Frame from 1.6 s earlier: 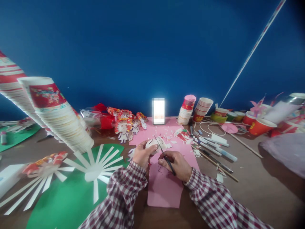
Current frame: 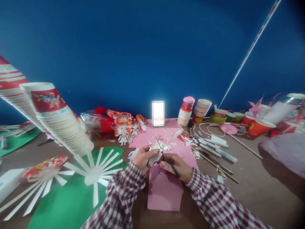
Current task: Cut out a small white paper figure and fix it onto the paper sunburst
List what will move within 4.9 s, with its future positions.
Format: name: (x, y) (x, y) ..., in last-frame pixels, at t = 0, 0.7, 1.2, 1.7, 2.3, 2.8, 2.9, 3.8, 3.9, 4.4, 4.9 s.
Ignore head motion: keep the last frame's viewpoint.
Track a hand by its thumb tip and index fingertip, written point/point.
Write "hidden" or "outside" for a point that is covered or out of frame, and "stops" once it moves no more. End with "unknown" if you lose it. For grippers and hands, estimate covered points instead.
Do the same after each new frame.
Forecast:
left hand: (160, 150)/(158, 151) (159, 151)/(155, 149) (159, 151)/(154, 146) (159, 150)/(152, 146) (158, 149)/(153, 145) stops

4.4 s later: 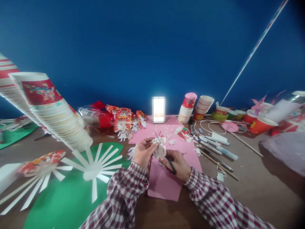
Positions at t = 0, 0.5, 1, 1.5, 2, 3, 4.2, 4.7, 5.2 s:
black-handled scissors: (166, 157) (167, 157) (167, 157) (167, 156) (166, 157) (169, 160) (171, 163) (171, 164) (169, 161)
left hand: (160, 142)/(154, 140) (159, 142)/(154, 139) (161, 145)/(157, 139) (160, 145)/(160, 145) (158, 146)/(159, 145) (162, 147)/(158, 140) (159, 143)/(154, 138) stops
right hand: (159, 161)/(162, 163) (159, 160)/(161, 162) (160, 161)/(162, 163) (161, 163)/(162, 163) (162, 169)/(160, 162) (160, 166)/(160, 162) (159, 164)/(164, 164) (159, 162)/(163, 164) (159, 161)/(164, 162)

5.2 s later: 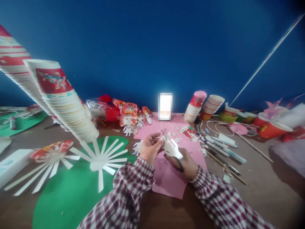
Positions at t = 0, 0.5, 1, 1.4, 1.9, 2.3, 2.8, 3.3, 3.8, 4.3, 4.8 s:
black-handled scissors: (176, 158) (175, 155) (172, 155) (171, 154) (172, 153) (172, 153) (172, 152) (172, 152) (172, 153) (172, 152) (174, 156)
small white paper figure cutout: (171, 147) (173, 145) (172, 143) (172, 142) (172, 141) (172, 140) (172, 140) (173, 140) (174, 140) (174, 141) (169, 145)

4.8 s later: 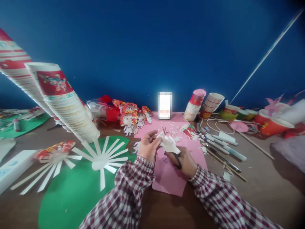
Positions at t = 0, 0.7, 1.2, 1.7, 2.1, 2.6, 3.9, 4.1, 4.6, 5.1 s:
black-handled scissors: (173, 154) (182, 142) (183, 142) (177, 144) (174, 145) (176, 143) (173, 150) stops
small white paper figure cutout: (168, 143) (169, 151) (171, 151) (166, 148) (162, 146) (160, 145) (167, 147) stops
left hand: (162, 136)/(157, 132) (168, 141)/(163, 135) (171, 142)/(166, 135) (167, 139)/(161, 134) (163, 137)/(158, 133) (159, 135)/(155, 130) (165, 138)/(160, 136) stops
right hand: (166, 153)/(170, 158) (174, 146)/(174, 140) (175, 145)/(176, 139) (172, 148)/(171, 144) (170, 150)/(169, 152) (171, 147)/(169, 149) (167, 155)/(163, 149) (166, 155)/(163, 149) (166, 155)/(164, 151) (166, 155)/(164, 152)

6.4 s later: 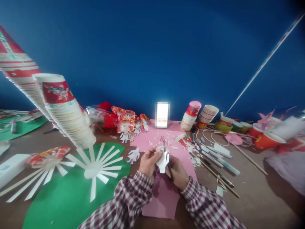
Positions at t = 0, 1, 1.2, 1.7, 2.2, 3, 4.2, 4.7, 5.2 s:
small white paper figure cutout: (163, 159) (163, 159) (163, 158) (164, 159) (163, 160) (160, 159) (155, 158) (153, 158) (151, 158)
left hand: (163, 151)/(159, 149) (163, 152)/(159, 150) (163, 151)/(159, 150) (163, 151)/(160, 151) (162, 151)/(159, 149) (160, 150)/(156, 146) (158, 149)/(154, 144) stops
right hand: (159, 166)/(157, 157) (159, 165)/(157, 156) (160, 165)/(157, 156) (160, 165)/(157, 157) (161, 165)/(157, 159) (161, 165)/(160, 165) (162, 167)/(164, 169) stops

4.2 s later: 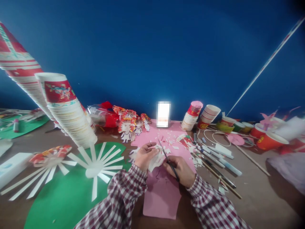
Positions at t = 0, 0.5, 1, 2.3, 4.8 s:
small white paper figure cutout: (156, 158) (154, 158) (152, 158) (152, 161) (154, 147)
left hand: (159, 149)/(155, 144) (160, 149)/(155, 143) (159, 151)/(155, 143) (159, 155)/(157, 146) (164, 147)/(161, 151)
right hand: (163, 167)/(165, 169) (163, 168)/(165, 169) (164, 169)/(166, 171) (164, 171)/(165, 173) (162, 164)/(161, 162)

